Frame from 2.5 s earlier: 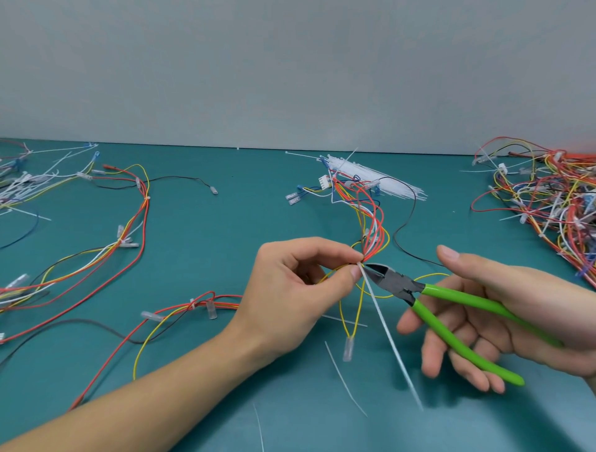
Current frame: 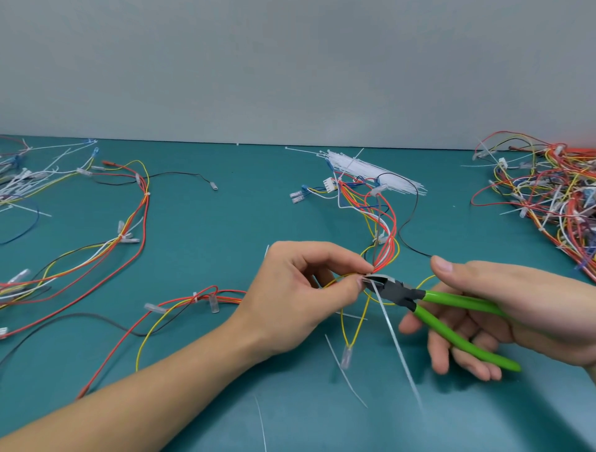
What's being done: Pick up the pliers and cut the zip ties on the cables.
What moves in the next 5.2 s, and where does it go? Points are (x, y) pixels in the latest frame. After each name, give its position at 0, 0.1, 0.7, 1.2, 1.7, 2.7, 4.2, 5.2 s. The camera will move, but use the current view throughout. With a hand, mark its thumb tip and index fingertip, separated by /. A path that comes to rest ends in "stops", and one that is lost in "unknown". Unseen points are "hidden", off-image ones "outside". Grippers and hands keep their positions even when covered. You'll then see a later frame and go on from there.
green-handled cutting pliers: (424, 302) (424, 302) (425, 303) (427, 259) (415, 226) (417, 231) (445, 225) (450, 224)
multicolored wire harness: (365, 276) (366, 276) (367, 277) (351, 259) (365, 275) (342, 270) (338, 319) (331, 310)
white zip tie tail: (397, 345) (399, 347) (408, 356) (410, 399) stops
left hand: (356, 277)/(368, 269) (356, 276)/(368, 268) (355, 276)/(368, 270) (352, 264)/(353, 252) (359, 282)/(375, 263) (335, 281)/(345, 267) (374, 258)/(371, 254) (363, 253)/(360, 243)
right hand: (422, 417)/outside (425, 345)/(394, 422) (420, 264)/(401, 331) (435, 238)/(401, 287) (383, 248)/(382, 235) (384, 252)/(390, 240) (385, 242)/(401, 235) (397, 247)/(404, 227)

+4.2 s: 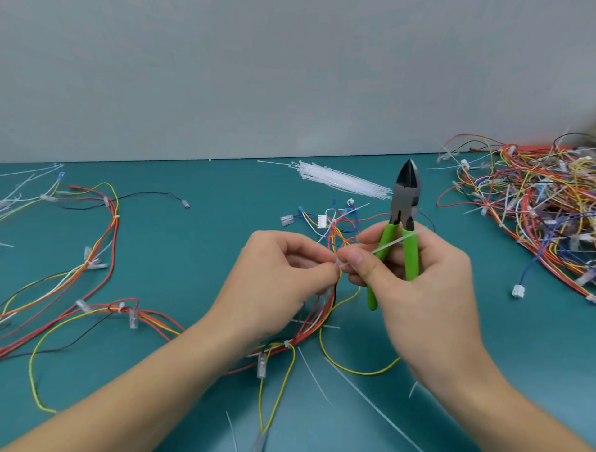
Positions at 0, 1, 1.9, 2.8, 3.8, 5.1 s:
green-handled cutting pliers: (400, 231) (405, 230) (406, 224) (336, 277) stops
multicolored wire harness: (307, 331) (302, 322) (301, 320) (292, 306) (293, 309) (292, 313)
white zip tie tail: (384, 247) (388, 245) (378, 233) (236, 240) (236, 228) (265, 245)
left hand: (340, 267)/(337, 263) (331, 263)/(327, 253) (331, 263)/(328, 246) (301, 234)/(311, 218) (298, 235)/(314, 222) (300, 227)/(306, 224)
right hand: (347, 252)/(360, 244) (357, 256)/(366, 235) (376, 228)/(368, 232) (335, 254)/(291, 303) (334, 258)/(291, 306) (329, 252)/(301, 304)

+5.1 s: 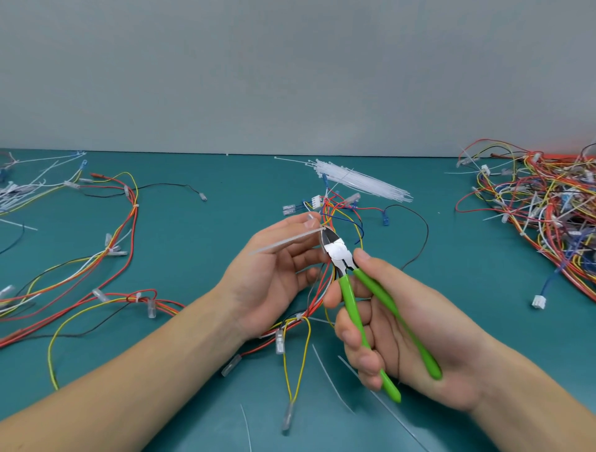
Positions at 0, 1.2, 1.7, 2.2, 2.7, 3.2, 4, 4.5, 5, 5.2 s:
green-handled cutting pliers: (354, 278) (388, 259) (488, 204) (503, 200) (466, 218) (414, 162) (366, 149) (386, 144) (395, 146) (391, 142)
multicolored wire harness: (308, 310) (315, 310) (307, 334) (309, 344) (307, 338) (317, 320) (310, 307) (310, 302) (311, 296) (311, 296)
white zip tie tail: (289, 240) (391, 253) (417, 289) stops
left hand: (321, 225)/(327, 222) (323, 210)/(329, 208) (311, 223)/(318, 232) (294, 228)/(301, 224) (336, 220)/(331, 224) (355, 174)/(349, 181) (331, 172)/(327, 167) (329, 168)/(324, 160) (336, 161)/(344, 172) (335, 162)/(335, 170)
right hand: (350, 251)/(319, 301) (382, 246)/(368, 279) (467, 194)/(454, 199) (491, 185)/(466, 194) (437, 216)/(415, 225) (377, 165)/(377, 168) (339, 157)/(338, 164) (357, 155)/(354, 153) (362, 151)/(363, 149) (359, 150)/(357, 149)

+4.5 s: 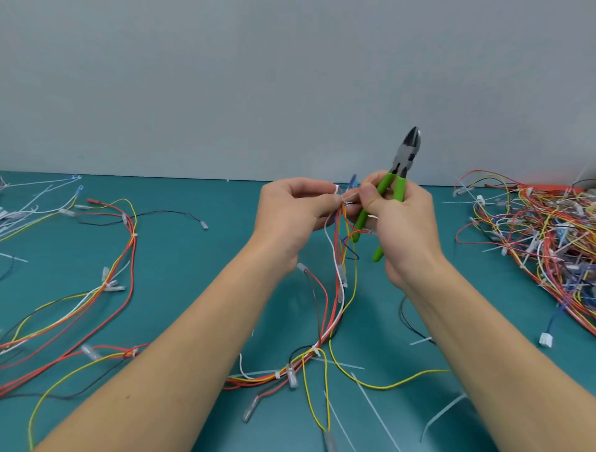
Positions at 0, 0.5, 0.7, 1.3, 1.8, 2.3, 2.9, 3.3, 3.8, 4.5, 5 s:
green-handled cutting pliers: (393, 183) (402, 185) (398, 181) (384, 184) (404, 177) (418, 175) (373, 213) (365, 208) stops
multicolored wire harness: (319, 344) (321, 337) (320, 337) (320, 339) (318, 332) (317, 329) (314, 306) (316, 308) (317, 311) (317, 314) (318, 316)
left hand: (336, 203)/(330, 195) (344, 198)/(351, 208) (342, 198)/(342, 205) (341, 199)/(340, 211) (338, 193)/(348, 196) (328, 186)/(341, 186) (318, 167)/(328, 163) (328, 169)/(342, 164) (333, 169)/(350, 163) (335, 171)/(351, 173) (336, 173)/(348, 179)
right hand: (364, 191)/(362, 191) (369, 187)/(371, 187) (367, 187)/(365, 187) (356, 193)/(352, 194) (365, 182)/(365, 182) (383, 171)/(376, 174) (374, 196)/(348, 224) (361, 199)/(329, 216) (360, 198)/(330, 214) (358, 198)/(335, 218) (361, 199)/(337, 216)

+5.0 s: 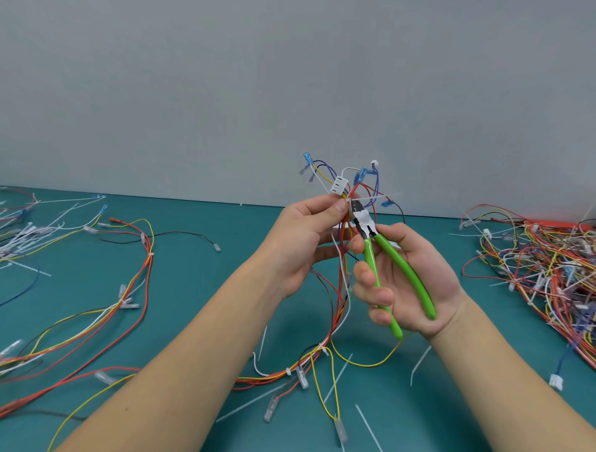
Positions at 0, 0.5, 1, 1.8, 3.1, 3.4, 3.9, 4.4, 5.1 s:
green-handled cutting pliers: (376, 242) (373, 243) (375, 243) (388, 231) (429, 241) (427, 222) (448, 214) (472, 207) (457, 205)
multicolored wire harness: (325, 344) (325, 345) (326, 347) (320, 340) (297, 313) (305, 317) (306, 318) (308, 314) (309, 325)
left hand: (345, 206)/(357, 211) (343, 210)/(356, 213) (344, 209)/(355, 212) (320, 208)/(332, 205) (239, 223)/(229, 241) (362, 231)/(350, 211) (408, 261)/(411, 252) (389, 262)/(387, 263) (366, 261)/(374, 272)
right hand: (368, 231)/(346, 247) (363, 230)/(346, 246) (364, 230)/(345, 245) (385, 202)/(370, 223) (404, 273)/(404, 257) (392, 261)/(398, 246) (414, 254)/(421, 233) (432, 244)/(442, 222) (433, 235)/(437, 222)

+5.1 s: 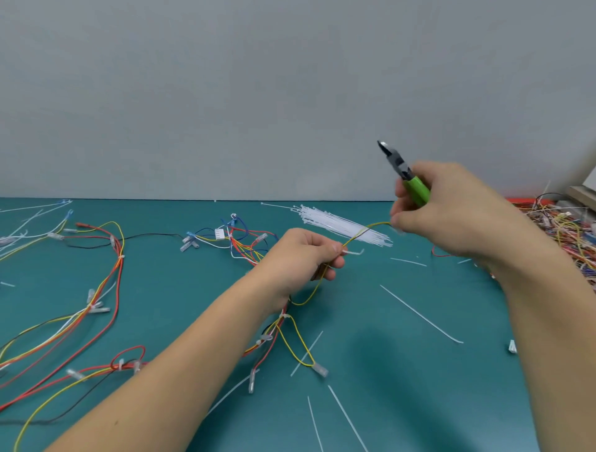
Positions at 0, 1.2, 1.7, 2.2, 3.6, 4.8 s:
green-handled cutting pliers: (415, 186) (362, 219) (367, 216) (360, 216) (366, 218) (390, 249)
left hand: (336, 247)/(344, 257) (334, 236)/(342, 245) (340, 238)/(344, 250) (339, 242)/(346, 251) (349, 246)/(348, 258) (321, 230)/(321, 237)
right hand: (396, 217)/(397, 204) (333, 222)/(338, 229) (341, 223)/(341, 226) (339, 223)/(341, 230) (347, 227)/(348, 232) (365, 234)/(359, 262)

